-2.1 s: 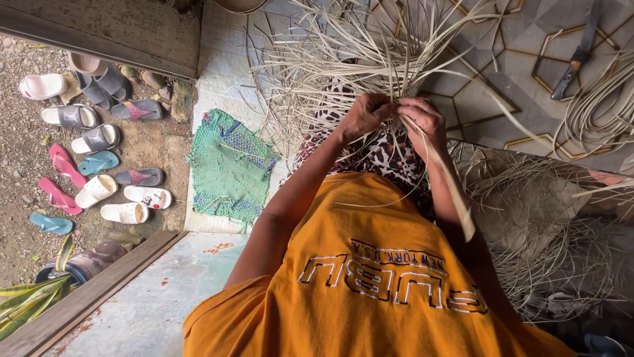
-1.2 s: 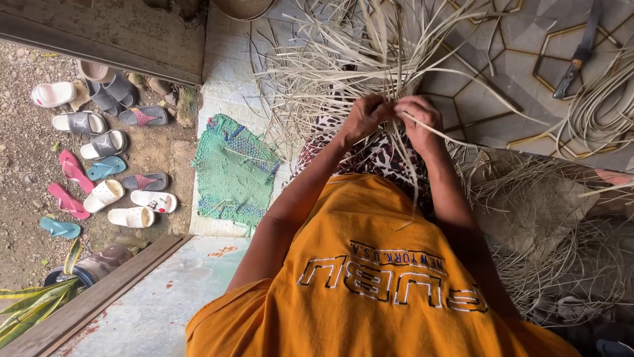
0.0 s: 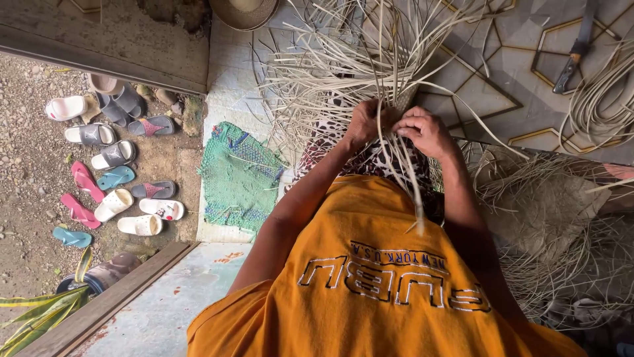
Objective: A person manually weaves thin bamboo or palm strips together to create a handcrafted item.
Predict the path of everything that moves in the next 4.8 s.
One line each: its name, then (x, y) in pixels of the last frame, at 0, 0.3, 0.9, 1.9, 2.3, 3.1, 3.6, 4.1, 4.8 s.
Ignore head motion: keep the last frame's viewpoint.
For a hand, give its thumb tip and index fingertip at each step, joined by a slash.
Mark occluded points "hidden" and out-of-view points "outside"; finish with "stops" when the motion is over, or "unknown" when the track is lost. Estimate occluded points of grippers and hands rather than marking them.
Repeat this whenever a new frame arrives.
left hand: (393, 112)/(391, 120) (394, 118)/(392, 129) (396, 123)/(392, 131) (394, 113)/(384, 108) (389, 112)/(386, 111) (385, 112)/(375, 109) (381, 110)/(375, 109) (380, 117)/(384, 117) (384, 118)/(387, 114)
right hand: (399, 132)/(400, 129) (394, 134)/(398, 129) (395, 80)/(400, 74) (393, 110)/(395, 106) (371, 110)/(375, 112) (394, 90)/(389, 83) (400, 121)/(401, 103) (403, 122)/(400, 104) (387, 112)/(387, 105)

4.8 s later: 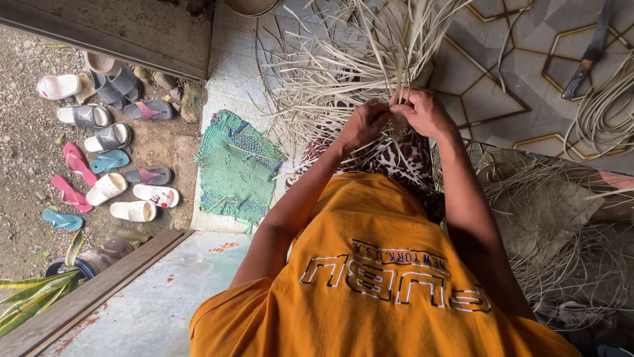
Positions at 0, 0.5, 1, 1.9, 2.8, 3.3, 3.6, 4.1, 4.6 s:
left hand: (390, 116)/(393, 112) (377, 115)/(386, 113) (393, 120)/(395, 118) (402, 117)/(401, 120) (407, 112)/(402, 118) stops
right hand: (393, 110)/(393, 103) (392, 111)/(392, 107) (397, 114)/(398, 112) (405, 111)/(404, 108) (404, 97)/(407, 95) (410, 115)/(405, 119) (403, 135)/(400, 130) (406, 103)/(403, 98) (404, 107)/(399, 103)

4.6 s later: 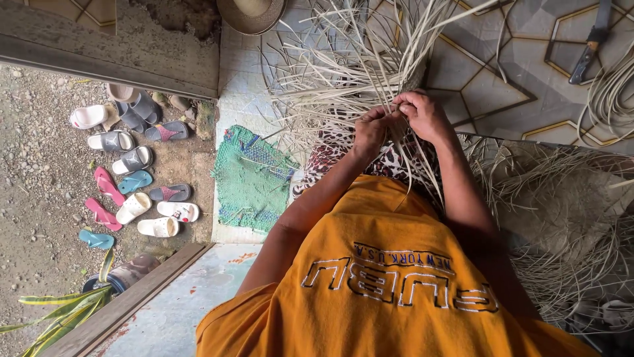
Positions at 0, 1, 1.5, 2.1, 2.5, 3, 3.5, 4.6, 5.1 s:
left hand: (402, 114)/(398, 108) (388, 99)/(385, 102) (381, 112)/(382, 109) (384, 113)/(386, 114) (389, 120)/(391, 122) (392, 122)/(397, 126) (393, 122)/(395, 124) (398, 115)/(394, 124) (398, 115)/(395, 125)
right hand: (402, 108)/(396, 104) (413, 99)/(408, 96) (407, 108)/(395, 100) (404, 111)/(397, 102) (408, 114)/(406, 102) (398, 119)/(396, 113) (393, 118)/(394, 111) (401, 112)/(399, 115) (403, 119)/(404, 116)

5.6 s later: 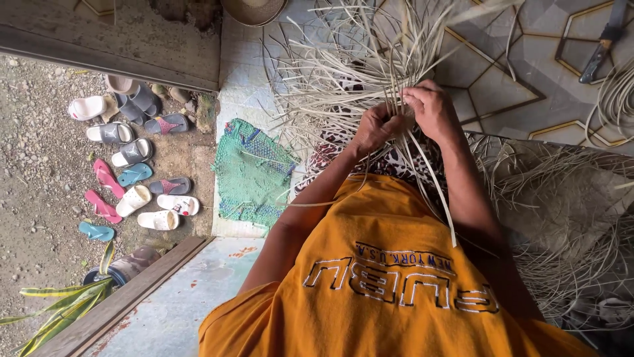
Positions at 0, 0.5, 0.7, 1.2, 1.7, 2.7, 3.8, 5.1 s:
partly woven palm-strip piece: (386, 85) (388, 86) (390, 84) (389, 77) (391, 78) (401, 79) (394, 88) (386, 82)
left hand: (404, 122)/(405, 129) (403, 113)/(399, 123) (407, 108)/(404, 120) (409, 100)/(407, 102) (409, 99)/(402, 97) (400, 80)/(402, 106) (394, 106)/(393, 106) (400, 112)/(406, 113)
right hand: (404, 97)/(404, 94) (407, 129)/(408, 124) (406, 125)/(411, 122) (409, 117)/(416, 108) (417, 92)/(411, 88) (399, 119)/(403, 112) (402, 131)/(415, 117) (403, 107)/(404, 104)

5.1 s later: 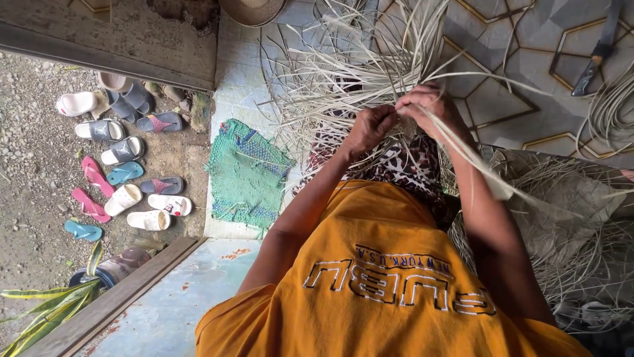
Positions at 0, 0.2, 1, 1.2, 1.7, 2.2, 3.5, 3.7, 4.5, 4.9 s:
partly woven palm-strip piece: (384, 87) (383, 86) (382, 84) (385, 85) (388, 86) (389, 87) (388, 87) (395, 90) (399, 86) (393, 92)
left hand: (397, 117)/(403, 119) (396, 120)/(401, 119) (385, 113)/(395, 113) (383, 116)/(392, 119) (396, 122)/(399, 123) (399, 119)/(403, 117) (405, 116)/(404, 121) (413, 122)/(414, 129) (420, 113)/(417, 119) (407, 116)/(410, 121)
right hand: (400, 112)/(401, 109) (399, 103)/(404, 97) (399, 116)/(402, 115) (399, 117)/(402, 116) (396, 118)/(403, 114) (404, 128)/(403, 123) (414, 118)/(412, 118) (418, 111)/(413, 110) (421, 106)/(425, 98) (576, 127)/outside

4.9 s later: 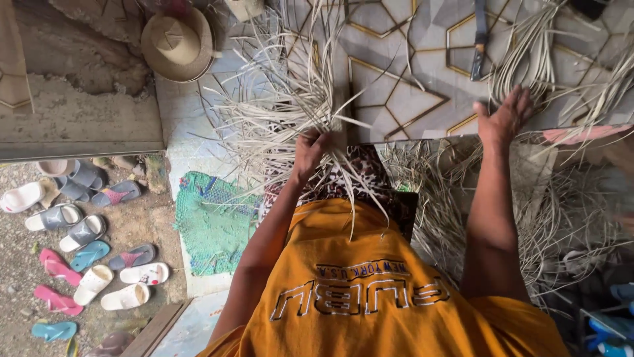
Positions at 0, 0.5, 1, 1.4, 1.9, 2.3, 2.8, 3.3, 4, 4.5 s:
partly woven palm-strip piece: (312, 117) (310, 121) (309, 127) (304, 126) (303, 128) (306, 135) (312, 128) (317, 129) (315, 121) (313, 117)
looped bundle of palm strips: (525, 61) (555, 43) (562, 10) outside outside outside outside outside outside outside
left hand: (331, 135)/(336, 138) (335, 139)/(339, 142) (333, 143)/(337, 146) (330, 141)/(333, 146) (333, 145)/(323, 161) (336, 152)/(324, 167) (336, 147)/(337, 154) (339, 146)/(339, 155) (336, 139)/(337, 147) (344, 129)/(342, 140)
right hand: (478, 104)/(519, 85) (537, 98)/(547, 93) outside outside (448, 54)/(461, 12) (441, 55)/(446, 21) outside outside outside (392, 118)/(388, 113)

